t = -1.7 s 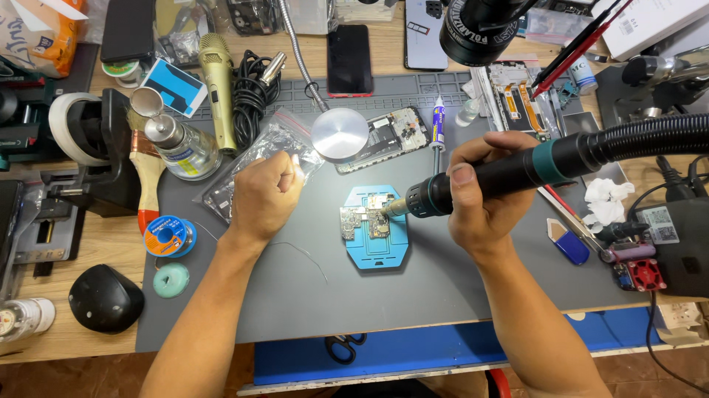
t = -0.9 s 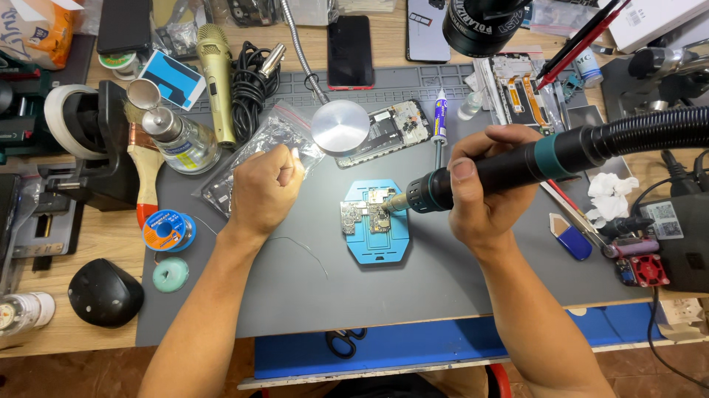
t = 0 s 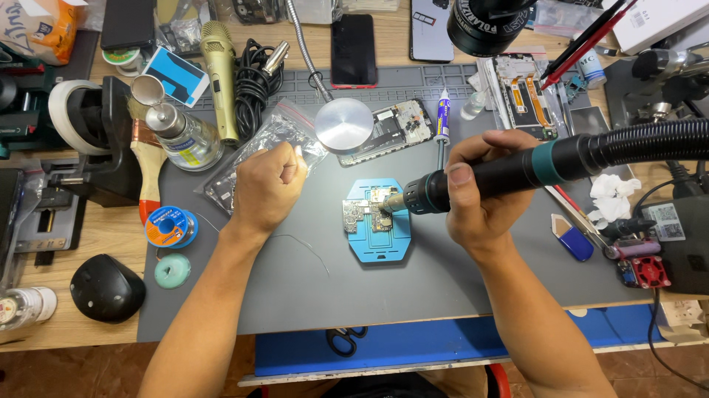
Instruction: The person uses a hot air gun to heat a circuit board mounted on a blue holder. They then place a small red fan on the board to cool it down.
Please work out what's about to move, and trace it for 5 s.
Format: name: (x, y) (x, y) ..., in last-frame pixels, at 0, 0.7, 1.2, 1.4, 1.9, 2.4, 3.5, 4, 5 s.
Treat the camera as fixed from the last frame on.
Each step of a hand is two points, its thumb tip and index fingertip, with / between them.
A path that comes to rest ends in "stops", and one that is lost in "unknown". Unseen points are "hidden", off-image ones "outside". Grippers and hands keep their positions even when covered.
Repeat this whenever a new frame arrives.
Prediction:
black hot air gun with teal rings: (507, 174) (511, 167) (463, 144) (447, 146) (439, 149) (438, 149) (436, 151) (441, 150) (444, 152)
right hand: (458, 164)/(490, 137) (460, 159)/(492, 128) (418, 141)/(447, 103) (407, 143)/(432, 107) (399, 146)/(422, 109) (398, 148)/(419, 111) (393, 148)/(416, 112) (400, 146)/(423, 110) (400, 148)/(425, 111)

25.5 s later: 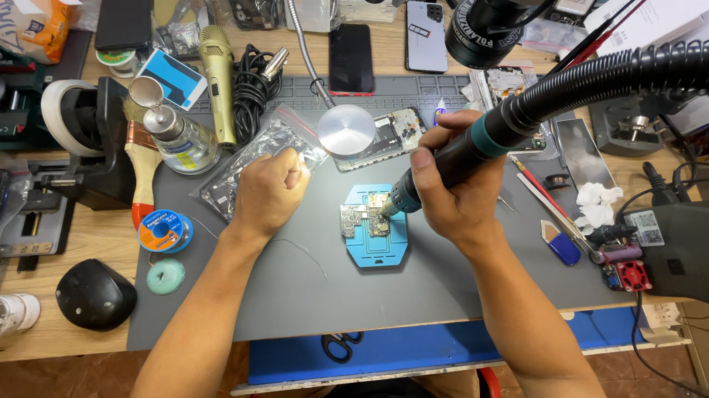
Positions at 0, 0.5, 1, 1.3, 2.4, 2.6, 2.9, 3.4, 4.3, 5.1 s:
black hot air gun with teal rings: (458, 156) (454, 160) (494, 159) outside outside outside outside stops
small red fan with battery: (627, 272) (627, 272) (627, 272) (627, 272) (627, 272) (627, 272) (627, 272) (627, 272) (619, 269) (488, 218)
left hand: (297, 161)/(281, 190) (298, 161)/(281, 190) (301, 166)/(284, 188) (317, 181)/(301, 195) (319, 177)/(302, 196) (320, 178)/(301, 195) (321, 179)/(299, 198) (316, 174)/(299, 193) (320, 173)/(302, 197) (322, 174)/(304, 193)
right hand: (419, 150)/(444, 119) (414, 154)/(440, 121) (433, 151)/(459, 122) (620, 214)/(650, 193) outside outside (609, 139)/(623, 120) (509, 129)/(503, 118) (598, 266)/(636, 253) (483, 221)/(496, 173)

